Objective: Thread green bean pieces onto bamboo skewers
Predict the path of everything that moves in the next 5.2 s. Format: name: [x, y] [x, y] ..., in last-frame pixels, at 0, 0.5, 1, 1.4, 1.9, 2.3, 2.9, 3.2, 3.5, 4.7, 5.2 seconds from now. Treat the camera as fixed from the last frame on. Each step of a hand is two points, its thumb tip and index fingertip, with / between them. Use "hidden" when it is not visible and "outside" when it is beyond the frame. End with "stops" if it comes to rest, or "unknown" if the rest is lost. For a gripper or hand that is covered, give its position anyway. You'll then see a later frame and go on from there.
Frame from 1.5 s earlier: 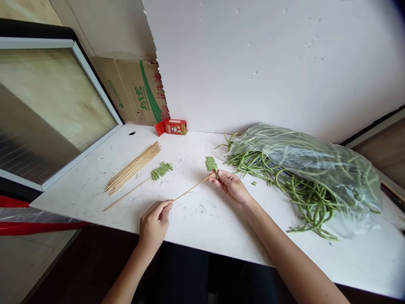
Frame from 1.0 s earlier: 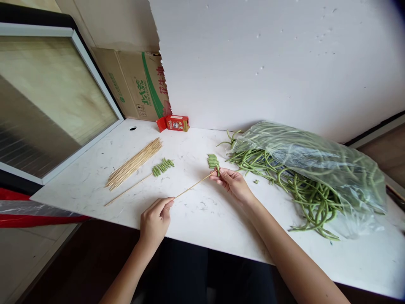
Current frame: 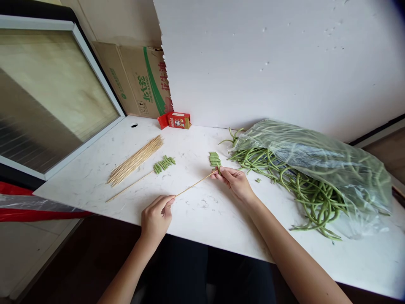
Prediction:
green bean piece: [218, 170] [218, 171] [216, 172] [215, 171] [216, 172] [215, 173] [213, 174] [211, 177] [211, 178] [196, 177] [196, 179]
left hand: [170, 200]/[176, 198] [170, 200]/[176, 198] [168, 200]/[175, 199] [168, 200]/[175, 199] [168, 202]/[175, 199] [167, 202]/[175, 200] [168, 202]/[176, 199] [174, 200]/[180, 197] [181, 196]/[188, 194] [177, 196]/[181, 192] [177, 197]/[179, 193]
right hand: [221, 168]/[216, 171] [220, 169]/[215, 173] [219, 170]/[214, 176] [219, 171]/[214, 175] [218, 171]/[214, 175] [217, 172]/[213, 176] [214, 173]/[210, 178] [212, 174]/[209, 181] [213, 175]/[208, 182] [223, 171]/[221, 164] [223, 172]/[219, 170]

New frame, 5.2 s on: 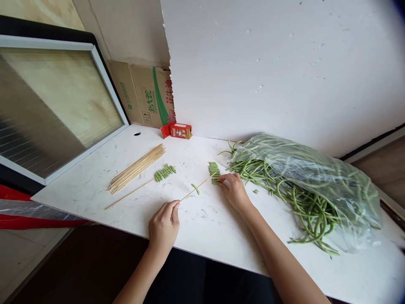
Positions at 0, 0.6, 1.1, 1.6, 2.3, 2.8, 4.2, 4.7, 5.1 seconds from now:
bamboo skewer: [186, 197] [183, 196] [152, 199] [148, 199] [154, 198] [178, 197] stops
green bean piece: [196, 188] [193, 187] [164, 188] [159, 191] [166, 189] [189, 191] stops
green bean piece: [216, 182] [209, 182] [207, 183] [203, 183] [206, 183] [214, 179] stops
left hand: [176, 206]/[179, 202] [175, 204]/[178, 202] [142, 205]/[148, 203] [137, 205]/[144, 204] [145, 204]/[150, 201] [166, 204]/[170, 202] stops
right hand: [222, 183]/[218, 180] [218, 182]/[220, 184] [215, 184]/[218, 184] [215, 183]/[218, 183] [211, 185]/[213, 186] [220, 179]/[214, 180] [221, 177]/[217, 175] [218, 179]/[214, 179] [217, 180]/[213, 180]

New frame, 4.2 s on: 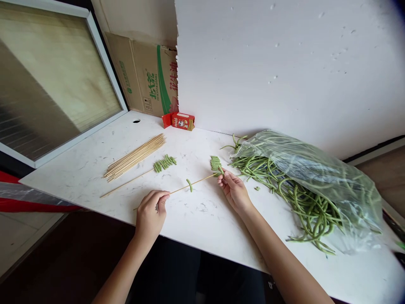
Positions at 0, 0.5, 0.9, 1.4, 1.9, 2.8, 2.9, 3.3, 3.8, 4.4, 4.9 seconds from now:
bamboo skewer: [180, 189] [179, 189] [179, 190] [179, 190] [179, 191] [179, 192] [178, 193] [179, 193] [179, 194] [182, 195] [186, 197]
green bean piece: [190, 185] [191, 185] [190, 185] [191, 185] [191, 187] [190, 188] [190, 188] [190, 188] [191, 189] [197, 191] [200, 192]
green bean piece: [222, 171] [219, 172] [219, 173] [218, 173] [218, 175] [216, 177] [215, 177] [215, 177] [211, 179] [207, 184] [203, 190]
left hand: [165, 195]/[170, 195] [166, 196]/[170, 195] [166, 196]/[170, 195] [166, 195]/[171, 196] [165, 196]/[171, 196] [164, 196]/[170, 198] [164, 197]/[170, 198] [164, 197]/[170, 198] [164, 198]/[171, 198] [168, 202]/[176, 199] [172, 204]/[180, 201]
right hand: [225, 172]/[220, 169] [222, 173]/[217, 173] [221, 174]/[216, 174] [221, 173]/[216, 174] [220, 174]/[215, 176] [218, 177]/[213, 178] [218, 177]/[213, 179] [217, 178]/[212, 180] [213, 181]/[209, 183] [207, 187]/[202, 190] [204, 192]/[200, 197]

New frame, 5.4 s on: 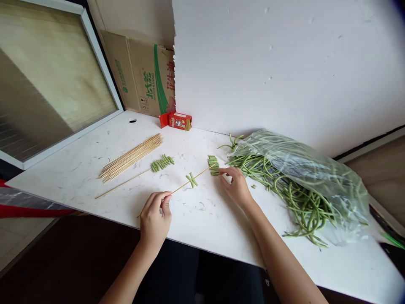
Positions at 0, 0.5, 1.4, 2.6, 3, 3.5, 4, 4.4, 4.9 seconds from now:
green bean piece: [190, 181] [191, 181] [195, 186] [194, 186] [194, 186] [193, 187] stops
green bean piece: [193, 178] [194, 179] [198, 184] [197, 184] [197, 184] [196, 186] stops
green bean piece: [215, 174] [215, 172] [223, 173] [221, 175] [222, 175] [222, 177] [222, 179] stops

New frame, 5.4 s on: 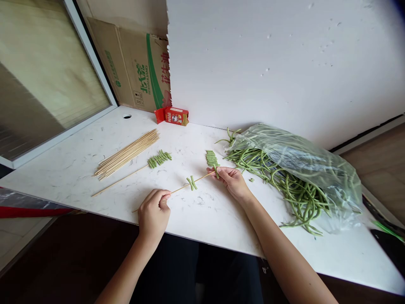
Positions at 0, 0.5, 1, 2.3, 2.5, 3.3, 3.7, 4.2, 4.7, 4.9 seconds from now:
green bean piece: [216, 172] [216, 173] [216, 172] [203, 176] [199, 178] stops
green bean piece: [213, 165] [213, 165] [213, 165] [213, 165] [213, 165] [213, 165] [214, 164] [213, 163] [222, 163] [224, 164]
left hand: [164, 196]/[171, 195] [162, 197]/[170, 196] [163, 197]/[170, 196] [165, 197]/[173, 197] [167, 196]/[174, 197] [167, 194]/[172, 192] [168, 193]/[172, 192] [170, 194]/[173, 192] stops
right hand: [218, 169]/[212, 173] [218, 170]/[213, 173] [217, 169]/[212, 170] [208, 175]/[205, 180] [205, 177]/[203, 182] [215, 169]/[214, 164] [214, 165]/[214, 165] [215, 165]/[214, 165] [224, 166]/[221, 166] [227, 164]/[222, 168]

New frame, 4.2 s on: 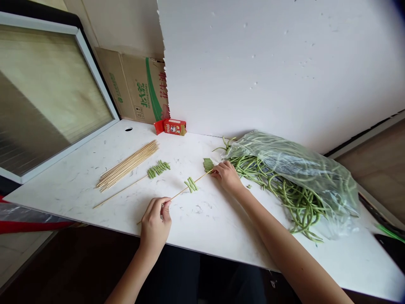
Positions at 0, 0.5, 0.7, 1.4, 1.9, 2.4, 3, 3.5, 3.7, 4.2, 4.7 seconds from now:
green bean piece: [211, 171] [218, 171] [220, 173] [216, 175] [215, 175] [216, 175] [215, 175] [213, 176] stops
right hand: [213, 173]/[212, 173] [219, 175]/[217, 175] [222, 172]/[218, 176] [220, 175]/[214, 178] [219, 175]/[214, 178] [219, 175]/[216, 177] [218, 176]/[215, 179] [217, 177]/[213, 181] stops

